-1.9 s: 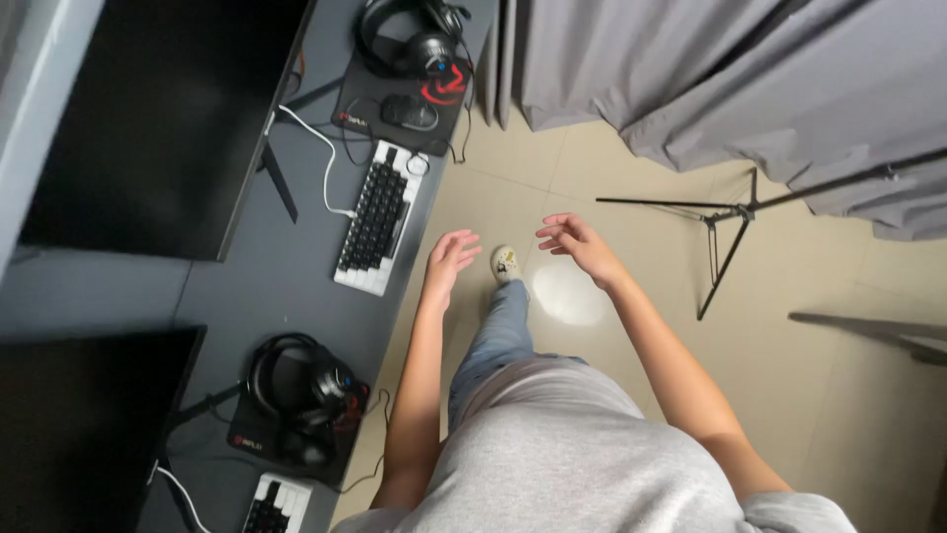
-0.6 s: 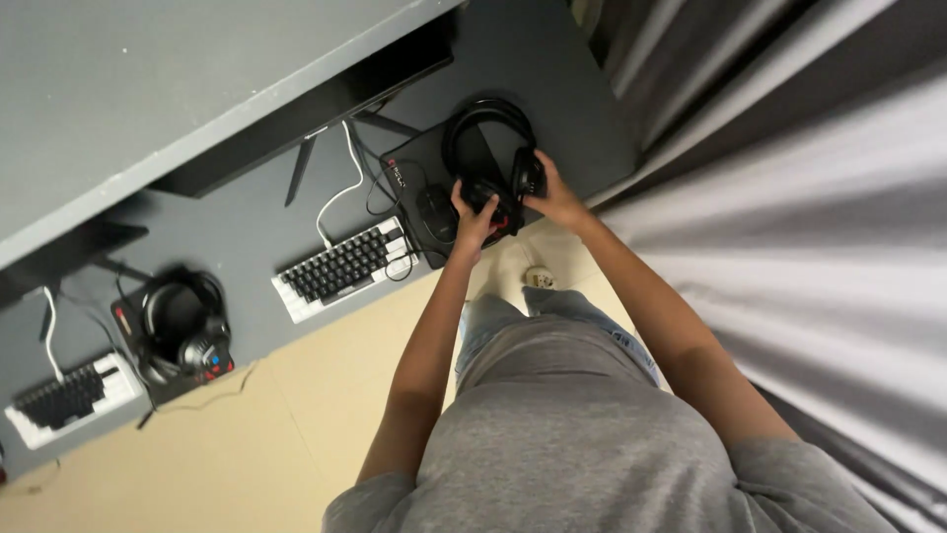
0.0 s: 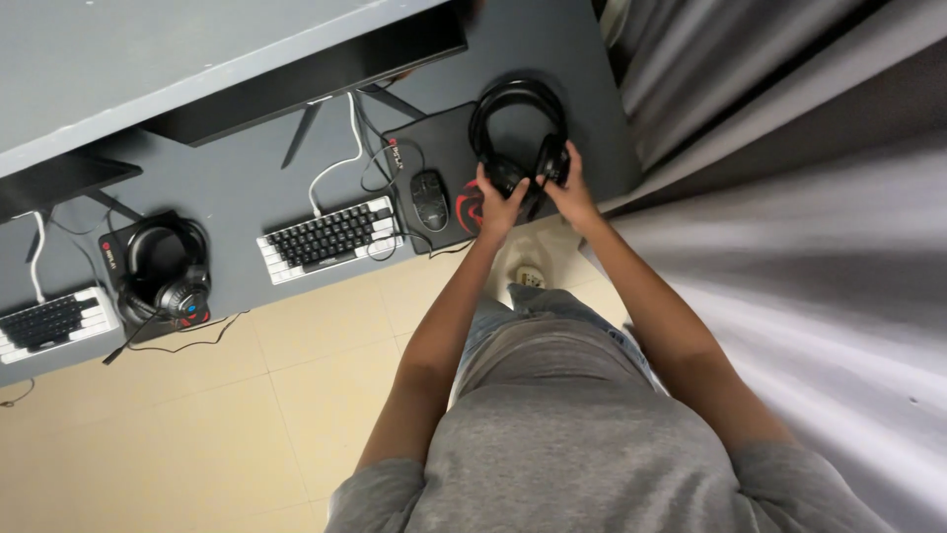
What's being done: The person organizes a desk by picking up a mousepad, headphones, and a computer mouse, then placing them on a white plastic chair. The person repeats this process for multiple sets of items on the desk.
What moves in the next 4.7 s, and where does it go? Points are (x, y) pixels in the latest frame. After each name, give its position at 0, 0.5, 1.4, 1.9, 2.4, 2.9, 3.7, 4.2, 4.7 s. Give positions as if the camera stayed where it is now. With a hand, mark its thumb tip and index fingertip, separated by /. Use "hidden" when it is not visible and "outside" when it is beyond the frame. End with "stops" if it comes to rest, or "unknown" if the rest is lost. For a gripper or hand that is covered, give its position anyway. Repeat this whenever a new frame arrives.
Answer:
black headphones with blue logo: (519, 136) (552, 131) stops
left hand: (526, 181)/(479, 162) (547, 186)/(508, 166) (464, 215)/(446, 190) (469, 224)/(455, 188) (462, 220)/(452, 189) (461, 222)/(456, 190) (462, 221)/(457, 191) (453, 213)/(448, 185) (445, 207)/(449, 185)
right hand: (539, 176)/(567, 140) (577, 185)/(605, 158) (501, 200)/(502, 176) (494, 192)/(504, 161) (494, 184)/(515, 160) (488, 185)/(510, 165) (489, 179)/(501, 182) (477, 149)/(473, 151) (475, 153)/(471, 145)

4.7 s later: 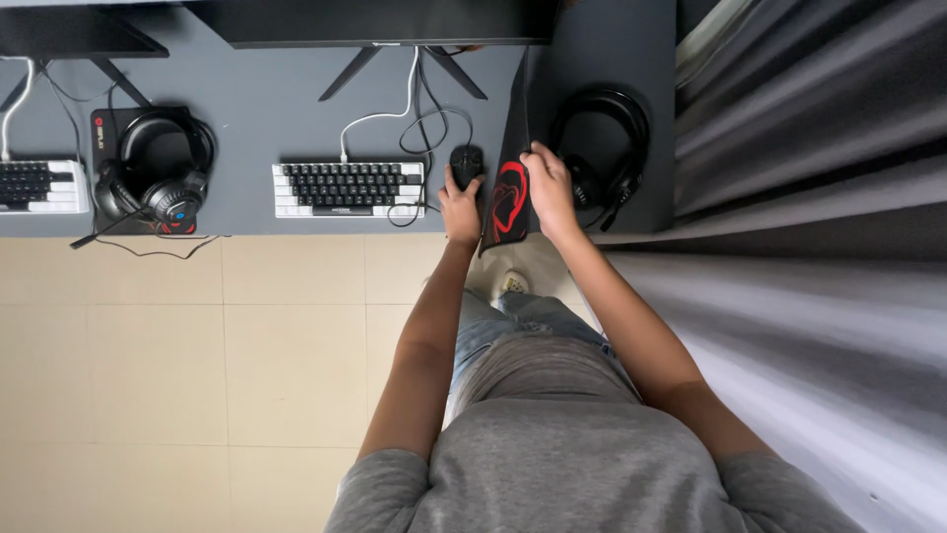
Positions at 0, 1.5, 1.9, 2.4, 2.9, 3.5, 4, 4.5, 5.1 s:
black headphones with blue logo: (160, 167) (160, 167) (160, 167) (160, 167) (169, 168) (151, 165) (171, 169) (213, 173) (224, 171)
black mousepad with red logo: (512, 160) (323, 183) (313, 185) stops
left hand: (472, 197)/(482, 176) (275, 209)/(271, 192) (262, 233)/(255, 218) (187, 269)/(184, 257) (152, 234)/(138, 226) (157, 202)/(135, 185) (176, 211)/(161, 186) (218, 214)/(204, 189) (204, 210)/(200, 193)
right hand: (529, 155)/(525, 146) (373, 199)/(380, 197) (335, 220)/(340, 216) (233, 235)/(232, 219) (214, 216)/(231, 177) (180, 204)/(237, 172) (188, 212)/(246, 184) (214, 212)/(272, 188) (264, 235)/(264, 237)

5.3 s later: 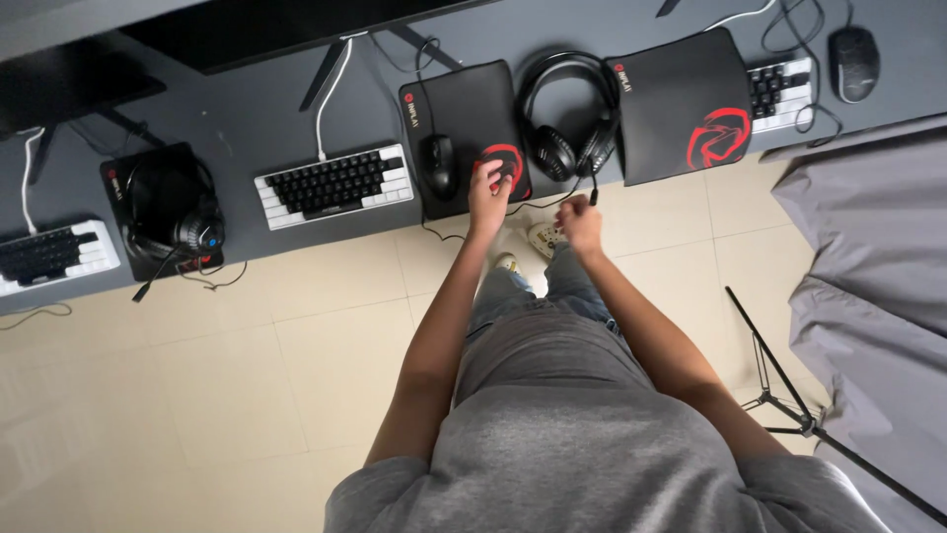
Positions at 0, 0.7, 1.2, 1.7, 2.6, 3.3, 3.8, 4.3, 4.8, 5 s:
black mousepad with red logo: (465, 139) (465, 139) (465, 139) (465, 139) (464, 137) (453, 134) (455, 135) (543, 111) (702, 94) (719, 84)
left hand: (510, 176)/(499, 161) (459, 188)/(442, 150) (464, 188)/(452, 153) (466, 193)/(455, 157) (463, 197)/(459, 160) (462, 186)/(433, 149) (451, 171)/(430, 148) (456, 147)/(460, 135) (615, 106)/(596, 69) (636, 108)/(617, 60)
right hand: (565, 203)/(563, 205) (491, 187)/(519, 160) (507, 169)/(539, 164) (514, 170)/(540, 173) (521, 183)/(532, 178) (490, 150)/(492, 148) (473, 117)/(474, 117) (591, 70)/(581, 83) (775, 79)/(784, 83) (779, 90)/(788, 72)

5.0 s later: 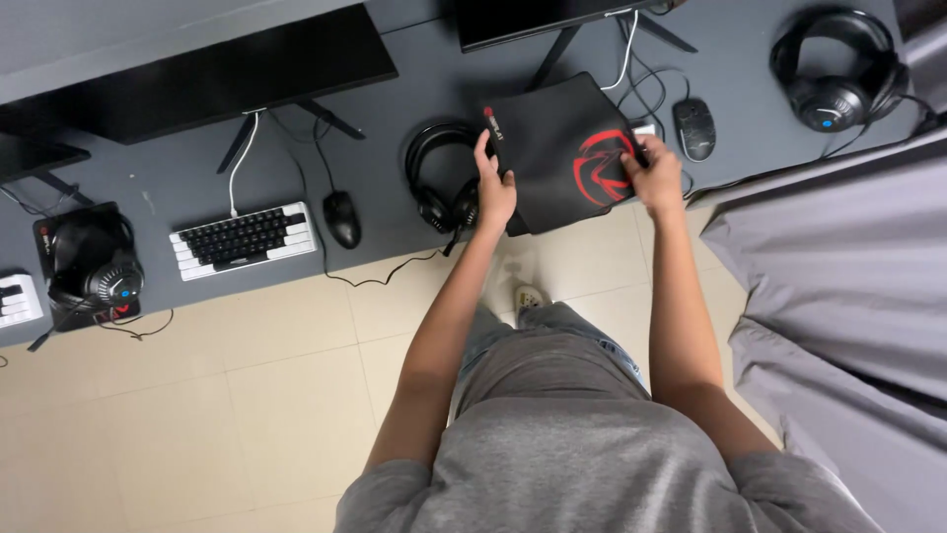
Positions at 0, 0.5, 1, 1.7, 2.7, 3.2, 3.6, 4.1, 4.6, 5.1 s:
black mousepad with red logo: (524, 228) hidden hidden hidden hidden (568, 193) (488, 188) (299, 293) (228, 329) (187, 259)
black mousepad with red logo: (562, 152) (545, 163) (550, 169) (552, 168) (548, 169) (566, 185) (487, 179) (297, 286) (224, 326) (188, 256)
left hand: (508, 171)/(484, 132) (507, 185)/(499, 161) (523, 213)/(507, 195) (526, 213)/(508, 194) (517, 212)/(500, 193) (542, 186)/(533, 158) (447, 186)/(424, 159) (241, 315)/(218, 297) (180, 358)/(158, 342) (146, 280)/(129, 255)
right hand: (624, 156)/(631, 141) (602, 192)/(611, 177) (611, 194)/(616, 182) (613, 178)/(612, 180) (605, 182)/(616, 183) (624, 170)/(625, 169) (566, 139)/(560, 148) (351, 229)/(351, 237) (262, 269)/(260, 275) (240, 233)/(238, 233)

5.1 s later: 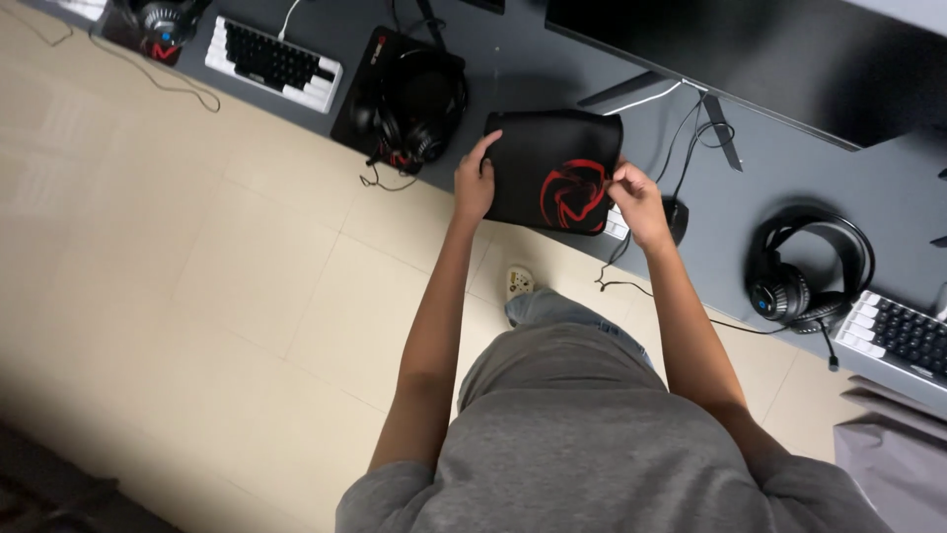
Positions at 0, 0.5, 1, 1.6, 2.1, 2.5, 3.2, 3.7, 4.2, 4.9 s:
black headphones with blue logo: (414, 107) (414, 107) (414, 107) (421, 102) (434, 108) (468, 120) stops
black wired mouse: (364, 113) (364, 113) (364, 113) (364, 113) (364, 113) (364, 113) (364, 113) (370, 95) stops
left hand: (486, 161)/(497, 130) (490, 177)/(495, 163) (484, 160)/(484, 147) (376, 101)/(371, 84) (418, 142)/(393, 108) (442, 153)/(424, 115) (401, 122)/(396, 103) (385, 125)/(361, 87) (386, 130)/(362, 78) (380, 132)/(357, 81)
right hand: (609, 184)/(613, 185) (589, 212)/(596, 215) (549, 185)/(554, 176) (429, 129)/(466, 109) (427, 135)/(471, 113) (459, 153)/(499, 137) (361, 96)/(361, 77) (404, 168)/(430, 150) (428, 174)/(454, 183) (428, 179)/(446, 180)

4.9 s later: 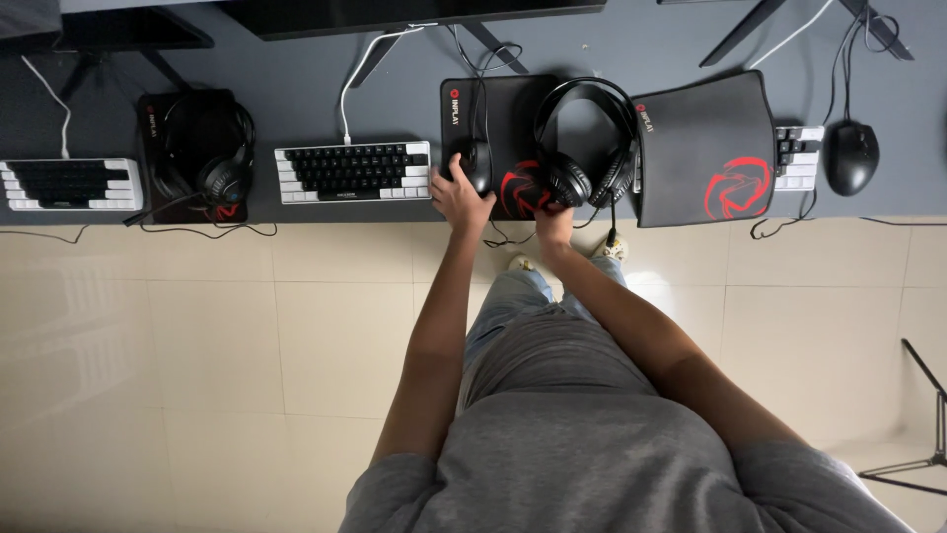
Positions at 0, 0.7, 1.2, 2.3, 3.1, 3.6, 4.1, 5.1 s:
black mousepad with red logo: (503, 148) (503, 148) (506, 148) (427, 176) (456, 178) (679, 152) (753, 138) (708, 148)
left hand: (493, 193)/(454, 155) (498, 188)/(462, 150) (469, 170)/(461, 159) (416, 179)/(405, 166) (394, 176)/(383, 161) (583, 151)/(573, 164) (684, 163)/(699, 143) (649, 188)/(648, 174)
right hand: (537, 211)/(554, 204) (503, 196)/(510, 188) (473, 185)/(504, 145) (463, 184)/(498, 144) (509, 144)/(515, 117) (756, 124)/(771, 78) (802, 144)/(816, 105) (779, 152)/(778, 140)

